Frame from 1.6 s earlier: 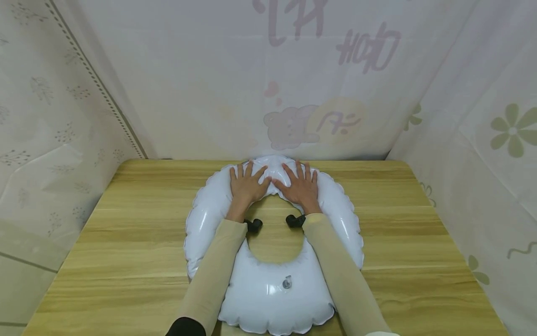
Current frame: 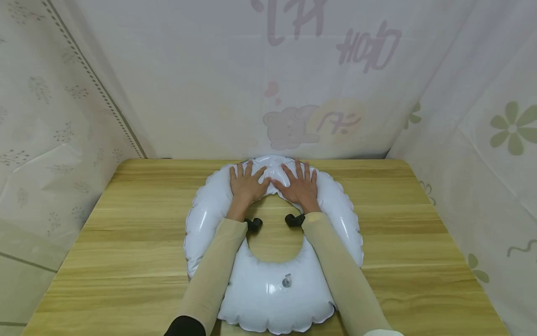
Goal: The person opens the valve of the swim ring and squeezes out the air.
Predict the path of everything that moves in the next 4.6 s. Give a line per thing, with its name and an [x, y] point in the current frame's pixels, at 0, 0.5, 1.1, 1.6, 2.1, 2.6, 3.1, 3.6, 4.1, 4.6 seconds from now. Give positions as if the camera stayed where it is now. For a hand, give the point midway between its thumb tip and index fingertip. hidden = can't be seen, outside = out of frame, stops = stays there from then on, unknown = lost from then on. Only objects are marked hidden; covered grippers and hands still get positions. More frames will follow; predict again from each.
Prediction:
white inflatable swim ring: hidden [274, 241] [275, 242] [276, 239] [274, 240] [274, 240] [274, 240] [273, 235] [274, 229] [273, 233]

